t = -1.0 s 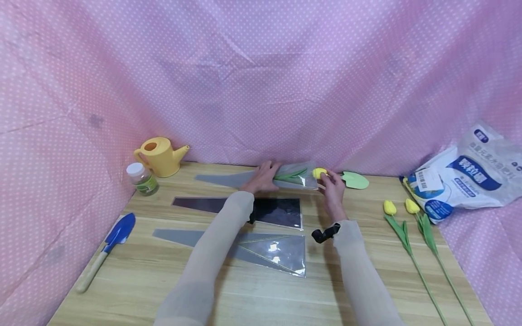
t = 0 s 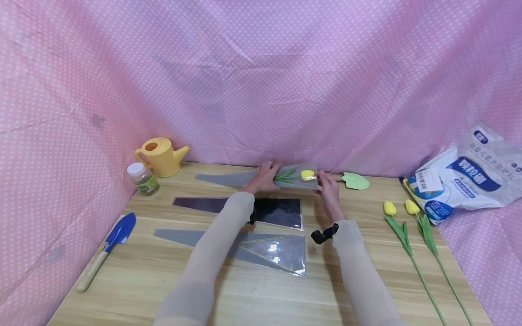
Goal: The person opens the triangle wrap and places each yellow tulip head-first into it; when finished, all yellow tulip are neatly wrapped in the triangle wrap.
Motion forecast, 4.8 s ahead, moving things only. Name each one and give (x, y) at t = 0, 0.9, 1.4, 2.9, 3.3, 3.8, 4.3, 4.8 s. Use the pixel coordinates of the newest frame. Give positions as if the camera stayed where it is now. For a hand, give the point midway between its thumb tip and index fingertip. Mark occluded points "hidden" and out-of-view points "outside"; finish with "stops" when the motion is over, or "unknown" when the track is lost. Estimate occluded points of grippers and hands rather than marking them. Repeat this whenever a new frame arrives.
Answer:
yellow tulip: (285, 177) (277, 175) (271, 176) (267, 178) stops
black triangle wrap: (259, 209) (259, 209) (259, 209) (259, 209) (259, 209) (259, 209) (259, 209) (249, 210)
left hand: (281, 176) (277, 175) (270, 177) (265, 181) (264, 191) (278, 217) (281, 225) (282, 228)
right hand: (318, 172) (308, 178) (303, 185) (309, 197) (310, 208) (306, 219) (305, 216) (302, 214)

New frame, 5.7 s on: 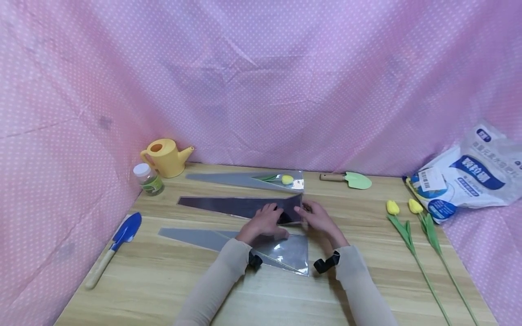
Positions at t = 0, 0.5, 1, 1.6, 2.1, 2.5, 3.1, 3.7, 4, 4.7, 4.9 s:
left hand: (285, 223) (288, 205) (292, 206) (288, 210) stops
right hand: (296, 205) (302, 200) (298, 196) (297, 195) (293, 197) (292, 200) (300, 203) (302, 206) (301, 206) (336, 206) (358, 212)

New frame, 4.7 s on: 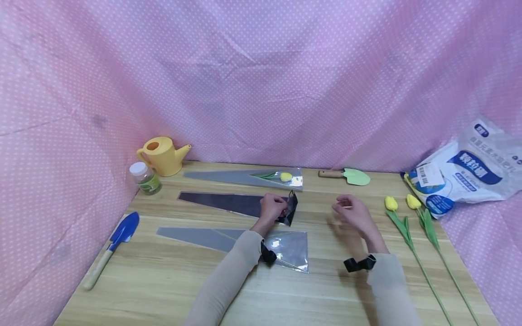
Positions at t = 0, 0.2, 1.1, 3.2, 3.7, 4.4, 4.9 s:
yellow tulip: (409, 241) (409, 241) (409, 241) (411, 247) (396, 243) (375, 229) (371, 224)
right hand: (335, 203) (357, 209) (421, 246) (416, 269) (397, 261) (372, 243) (364, 231)

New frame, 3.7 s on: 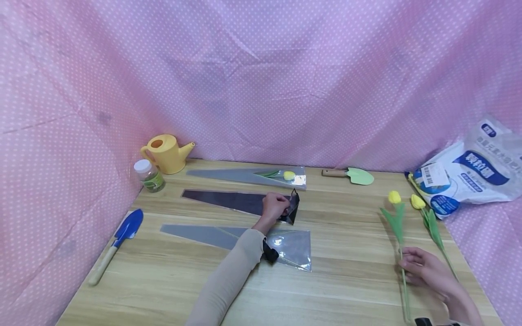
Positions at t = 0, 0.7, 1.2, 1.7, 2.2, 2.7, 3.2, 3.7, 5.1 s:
yellow tulip: (400, 243) (379, 228) (375, 224) (371, 213) (369, 206) (362, 200) (357, 194) (358, 194) (337, 193)
right hand: (400, 261) (376, 242) (367, 230) (363, 217) (358, 208) (345, 199) (339, 195) (339, 195) (328, 192)

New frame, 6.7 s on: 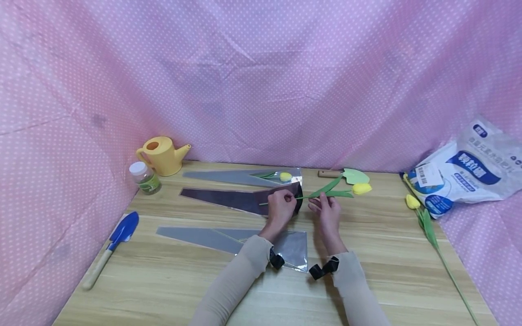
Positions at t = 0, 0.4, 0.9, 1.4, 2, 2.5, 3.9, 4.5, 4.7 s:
yellow tulip: (314, 195) (310, 196) (304, 197) (303, 197) (302, 196) (301, 196) (296, 197) stops
left hand: (293, 199) (293, 200) (297, 200) (295, 200) (297, 199) (296, 197) (302, 195) (285, 187) (280, 195)

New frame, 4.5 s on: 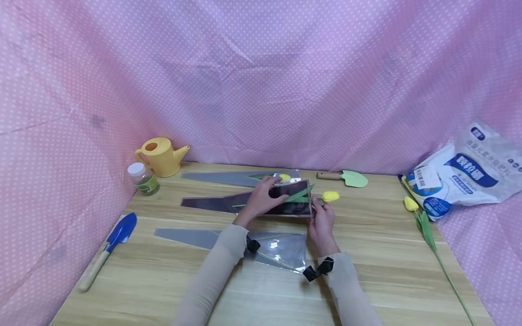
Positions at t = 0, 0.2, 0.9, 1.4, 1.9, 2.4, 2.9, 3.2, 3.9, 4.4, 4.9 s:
yellow tulip: (292, 197) (292, 198) (294, 198) (294, 197) (292, 199) (287, 199) (282, 201) (277, 202) (273, 203) (267, 204) (264, 204)
left hand: (284, 189) (279, 196) (276, 200) (276, 198) (276, 199) (277, 199) (279, 199) (278, 199) (276, 199) (271, 200) (269, 202)
right hand: (314, 198) (316, 198) (317, 198) (327, 198) (332, 198) (329, 198) (322, 199) (319, 199) (310, 197) (305, 212) (301, 216)

